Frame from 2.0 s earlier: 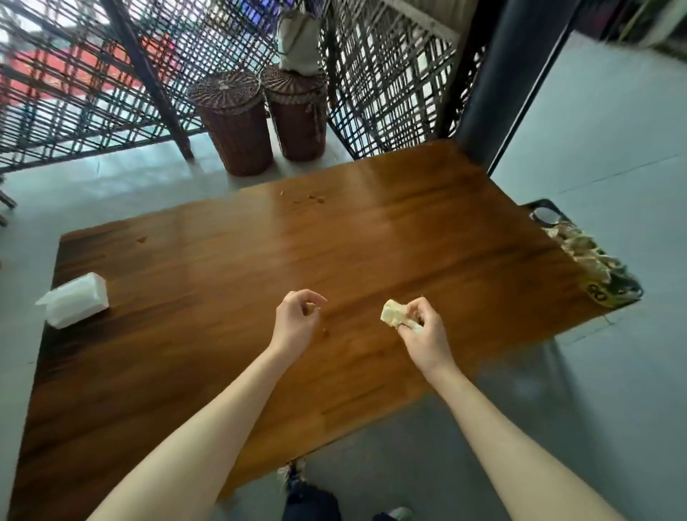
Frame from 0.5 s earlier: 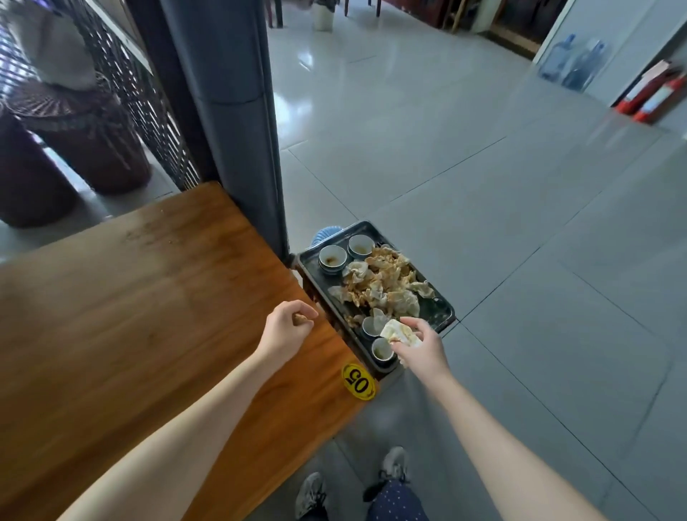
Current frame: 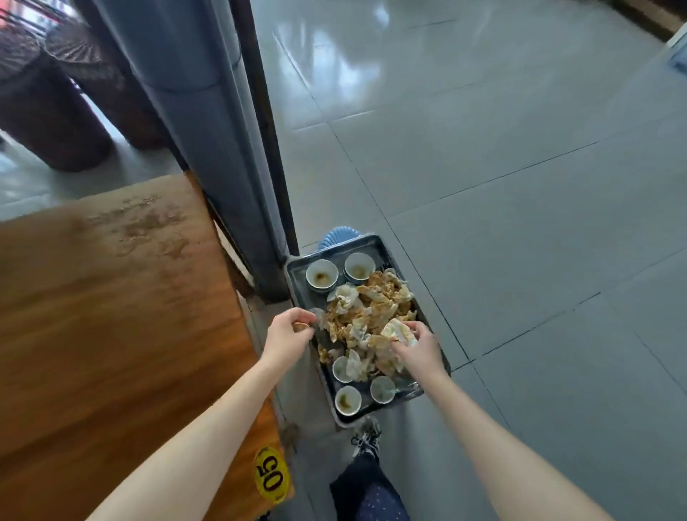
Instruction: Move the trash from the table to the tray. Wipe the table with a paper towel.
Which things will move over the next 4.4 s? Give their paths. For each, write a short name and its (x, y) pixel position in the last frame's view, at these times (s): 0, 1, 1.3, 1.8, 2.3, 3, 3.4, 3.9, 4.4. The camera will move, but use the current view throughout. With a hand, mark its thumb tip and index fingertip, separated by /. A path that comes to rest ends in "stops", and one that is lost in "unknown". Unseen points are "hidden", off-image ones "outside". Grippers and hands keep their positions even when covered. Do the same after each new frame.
crumpled stained tissue: (399, 333) (405, 299) (394, 304) (389, 325) hidden hidden hidden hidden hidden
small brown scrap of trash: (301, 325) (346, 289) hidden hidden hidden hidden hidden hidden hidden
left hand: (310, 328)/(317, 321) (355, 285)/(348, 273) (351, 300)/(338, 284) (327, 337)/(311, 313) (213, 510)/(192, 467) outside outside outside outside
right hand: (389, 341)/(398, 326) (401, 305)/(403, 296) (396, 307)/(400, 295) (393, 333)/(394, 312) (323, 461)/(318, 419) outside outside outside outside

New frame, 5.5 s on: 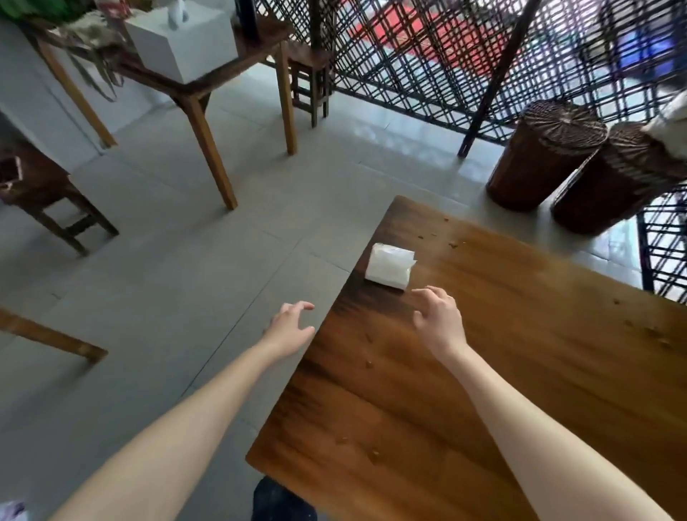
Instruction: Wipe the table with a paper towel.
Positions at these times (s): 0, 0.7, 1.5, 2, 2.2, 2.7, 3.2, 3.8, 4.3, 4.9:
white paper towel sheet: hidden (395, 253) (400, 233) (407, 290) (383, 333) (370, 434) (366, 433) (361, 433) (332, 433) (331, 439)
left hand: (311, 325)/(312, 305) (360, 276)/(363, 243) (375, 275)/(377, 242) (361, 285)/(358, 247) (347, 310)/(344, 271) (312, 381)/(315, 340) (299, 411)/(305, 370) (296, 399)/(299, 374) (292, 409)/(298, 385) (287, 402)/(303, 390)
right hand: (420, 313)/(414, 292) (401, 254)/(402, 254) (421, 232)/(417, 229) (426, 276)/(432, 263) (417, 322)/(421, 311) (385, 421)/(397, 400) (364, 442)/(367, 422) (364, 439)/(369, 421) (325, 452)/(332, 422) (325, 464)/(331, 424)

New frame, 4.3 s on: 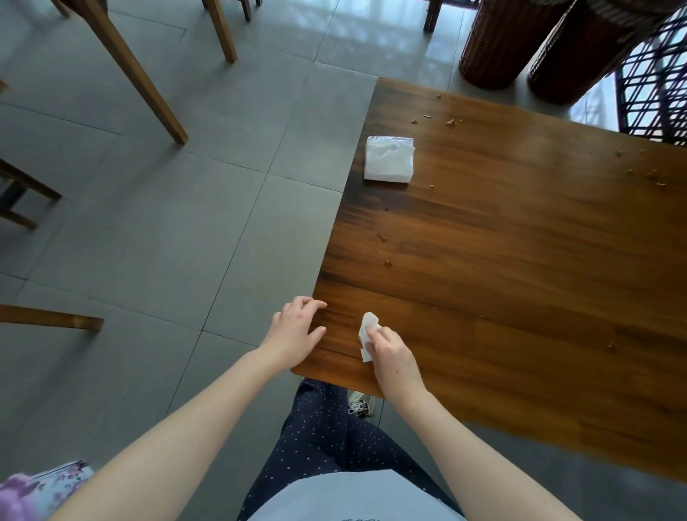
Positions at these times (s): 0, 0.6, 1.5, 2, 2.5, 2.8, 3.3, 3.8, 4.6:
white paper towel sheet: (368, 334) (368, 339) (451, 316) (390, 312) (346, 295) (408, 240) (374, 230) (365, 210) (451, 189)
left hand: (324, 322)/(324, 300) (318, 317)/(330, 303) (330, 321)/(336, 298) (321, 311)/(325, 285) (324, 293)/(328, 259) (320, 277)/(326, 246) (321, 254)/(330, 228) (330, 234)/(339, 209) (336, 221)/(340, 194)
right hand: (366, 351)/(366, 325) (368, 361)/(365, 326) (452, 325)/(450, 321) (396, 326)/(389, 326) (353, 310)/(346, 303) (415, 249)/(411, 248) (384, 244)/(377, 238) (368, 223)/(364, 218) (450, 200)/(448, 195)

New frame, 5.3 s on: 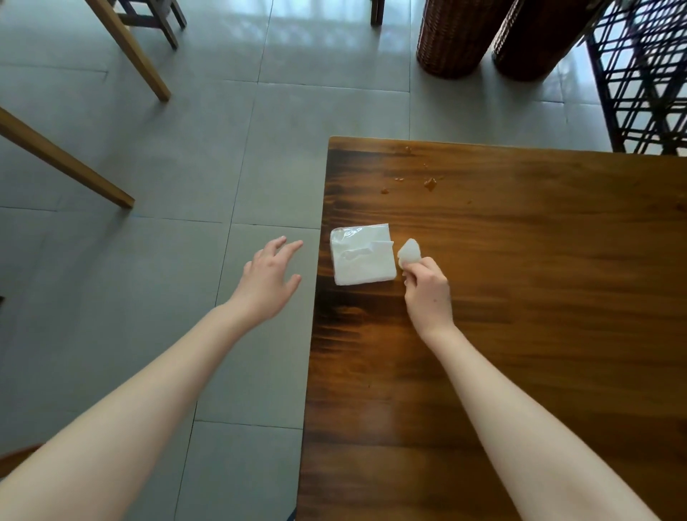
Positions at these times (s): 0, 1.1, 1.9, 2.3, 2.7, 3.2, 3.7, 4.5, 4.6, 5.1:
white paper towel sheet: (409, 255) (375, 181) (440, 152) (366, 155) (428, 148) (426, 153) (428, 164) (377, 157) (408, 152) (396, 166)
left hand: (297, 272)/(297, 236) (342, 221)/(348, 180) (340, 222)/(330, 169) stops
right hand: (406, 272)/(403, 263) (379, 198)/(374, 190) (439, 160)/(440, 155) (370, 167)/(364, 163) (429, 155)/(431, 146) (422, 172)/(423, 140) (438, 170)/(425, 160) (381, 157)/(375, 157) (412, 149)/(409, 148) (401, 161)/(397, 159)

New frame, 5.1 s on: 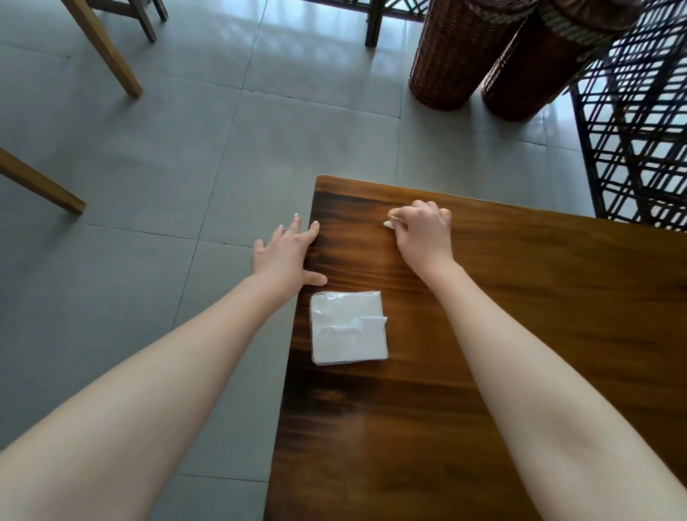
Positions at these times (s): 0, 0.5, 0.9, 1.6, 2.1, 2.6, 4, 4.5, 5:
white paper towel sheet: (393, 218) (411, 273) (469, 400) outside outside outside outside outside outside
left hand: (324, 278)/(315, 218) (309, 278)/(318, 239) (325, 360)/(347, 314) outside/(408, 490) outside outside outside outside outside
right hand: (398, 214)/(394, 210) (421, 273)/(412, 262) (477, 406)/(473, 386) outside outside outside outside outside outside

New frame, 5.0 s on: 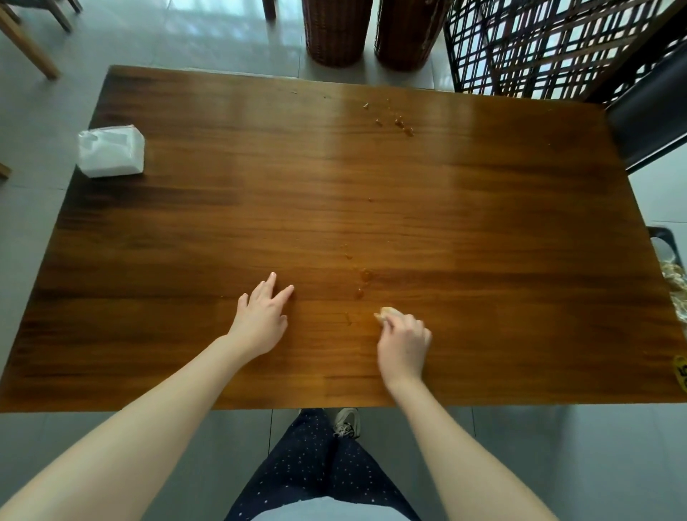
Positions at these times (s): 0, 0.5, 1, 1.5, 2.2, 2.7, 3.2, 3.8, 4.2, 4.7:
white paper towel sheet: (386, 315) (417, 300) (339, 301) (346, 285) (341, 272) (368, 239) (374, 248) (476, 321) (674, 383) outside
left hand: (283, 311)/(290, 279) (287, 294)/(292, 261) (295, 278)/(295, 240) (292, 259)/(290, 217) (291, 258)/(292, 215) (290, 259)/(293, 216) (290, 257)/(291, 214) (393, 299)/(405, 260) (547, 340)/(572, 301) (674, 333)/outside
right hand: (389, 321)/(384, 316) (422, 306)/(420, 300) (342, 313)/(338, 306) (343, 300)/(341, 291) (338, 285)/(335, 277) (366, 247)/(364, 241) (382, 246)/(380, 239) (482, 327)/(479, 318) (686, 395)/(680, 381) outside

